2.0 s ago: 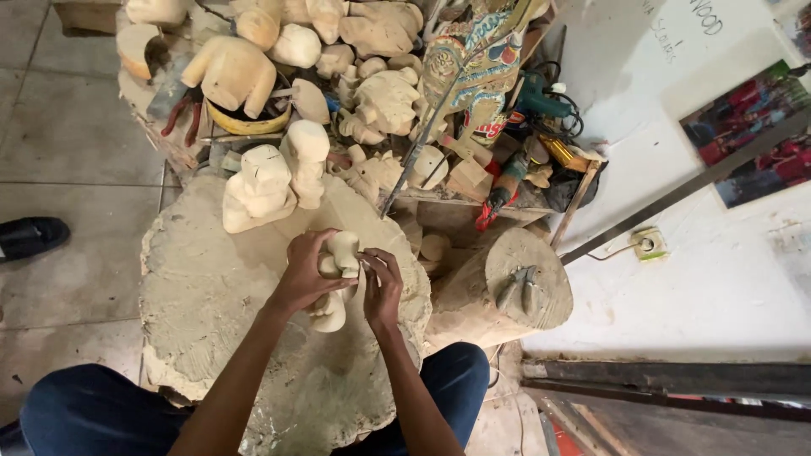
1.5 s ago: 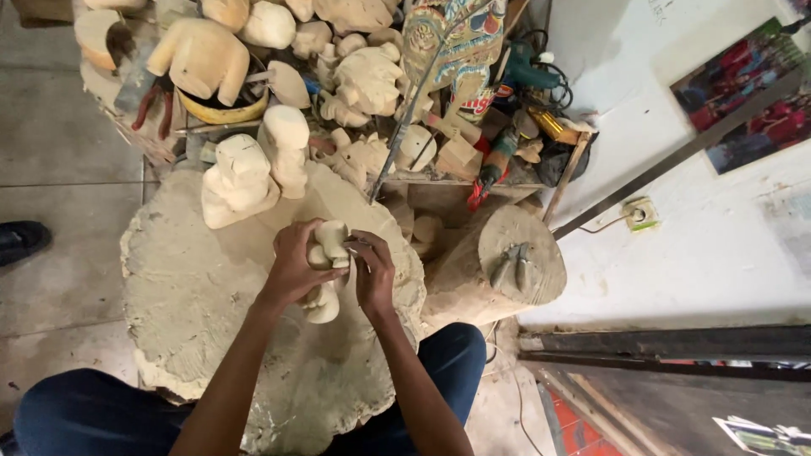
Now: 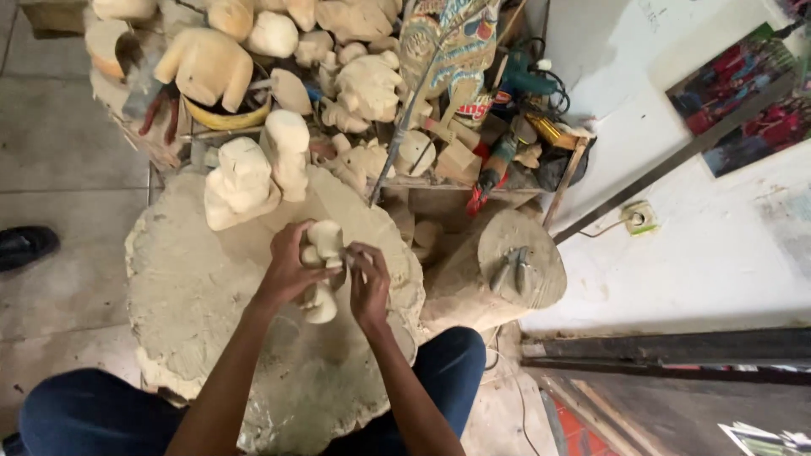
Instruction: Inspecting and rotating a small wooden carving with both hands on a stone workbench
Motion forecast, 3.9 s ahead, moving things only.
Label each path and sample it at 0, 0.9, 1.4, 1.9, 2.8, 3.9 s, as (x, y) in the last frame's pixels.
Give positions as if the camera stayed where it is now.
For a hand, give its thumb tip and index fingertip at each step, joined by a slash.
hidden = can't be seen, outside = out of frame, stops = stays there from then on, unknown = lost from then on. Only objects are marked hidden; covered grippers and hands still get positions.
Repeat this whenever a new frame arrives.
left hand: (339, 277)/(313, 225) (338, 279)/(314, 228) (334, 277)/(310, 225) (332, 273)/(312, 219) (339, 282)/(334, 231) (334, 279)/(334, 234)
right hand: (353, 257)/(343, 252) (354, 253)/(345, 247) (352, 249)/(343, 244) (339, 249)/(329, 241) (347, 256)/(341, 250) (340, 268)/(330, 264)

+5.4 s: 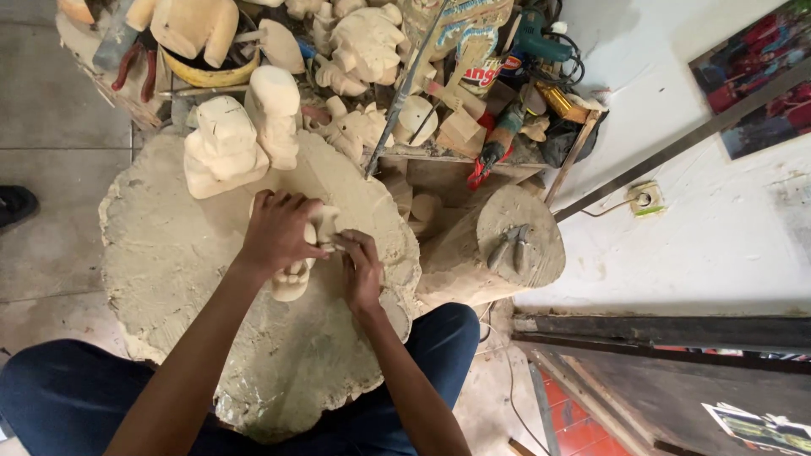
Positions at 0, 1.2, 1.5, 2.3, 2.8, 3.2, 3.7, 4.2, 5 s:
small piece of sandpaper: (335, 243) (327, 243) (329, 243) (331, 242) (338, 239) (342, 228) (337, 240) (337, 237) (335, 243)

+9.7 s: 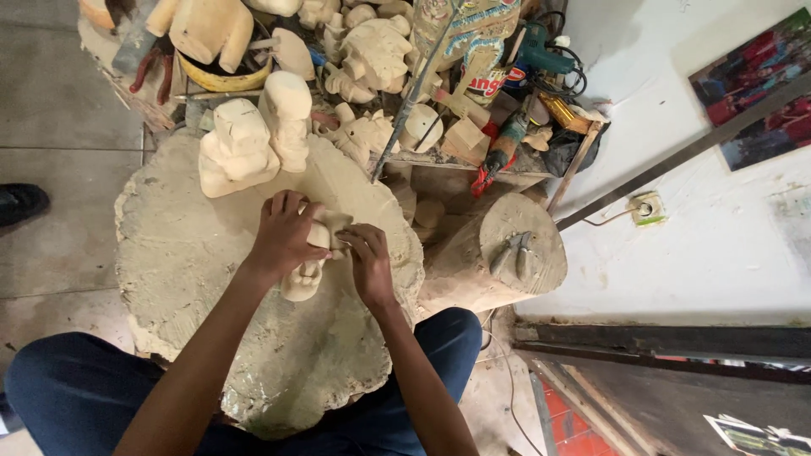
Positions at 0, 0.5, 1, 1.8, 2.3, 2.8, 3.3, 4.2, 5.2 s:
small piece of sandpaper: (341, 238) (350, 238) (365, 233) (350, 226) (345, 229) (346, 230) (346, 224) (334, 227) (349, 222)
left hand: (326, 254)/(319, 209) (331, 257)/(329, 207) (333, 263)/(329, 207) (333, 251)/(331, 190) (333, 252)/(323, 197) (336, 252)/(324, 194) stops
right hand: (347, 241)/(340, 238) (353, 242)/(348, 236) (363, 238)/(358, 230) (352, 229)/(345, 219) (351, 232)/(343, 223) (354, 231)/(345, 222) (350, 227)/(342, 219) (339, 230)/(329, 223) (355, 224)/(347, 219)

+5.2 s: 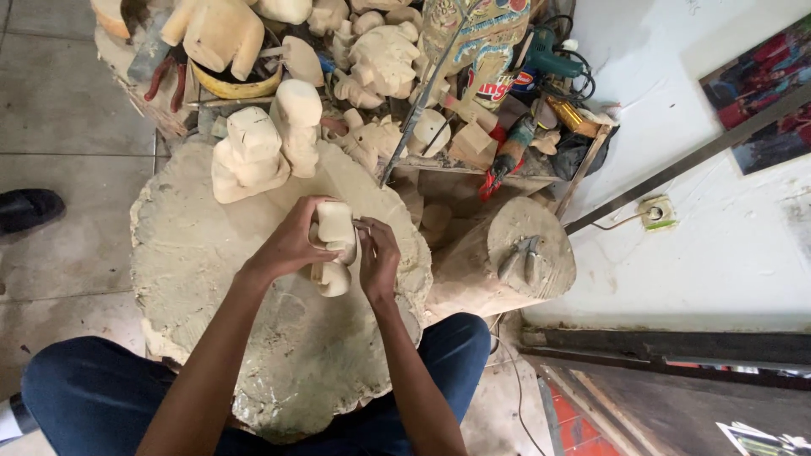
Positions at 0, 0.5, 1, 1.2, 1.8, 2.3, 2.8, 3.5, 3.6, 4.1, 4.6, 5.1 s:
left hand: (344, 257)/(335, 196) (339, 259)/(333, 199) (338, 260)/(329, 205) (341, 258)/(330, 205) (340, 260)/(326, 222) (338, 259)/(332, 209) (339, 258)/(330, 209) (341, 261)/(326, 217) (343, 264)/(326, 219) (343, 260)/(331, 207) stops
right hand: (363, 229)/(355, 224) (360, 229)/(352, 221) (356, 225)/(346, 217) (357, 227)/(348, 220) (349, 233)/(340, 226) (348, 236)/(337, 230) (351, 233)/(342, 228) (359, 233)/(351, 226) (353, 238)/(343, 233) (354, 232)/(344, 225) stops

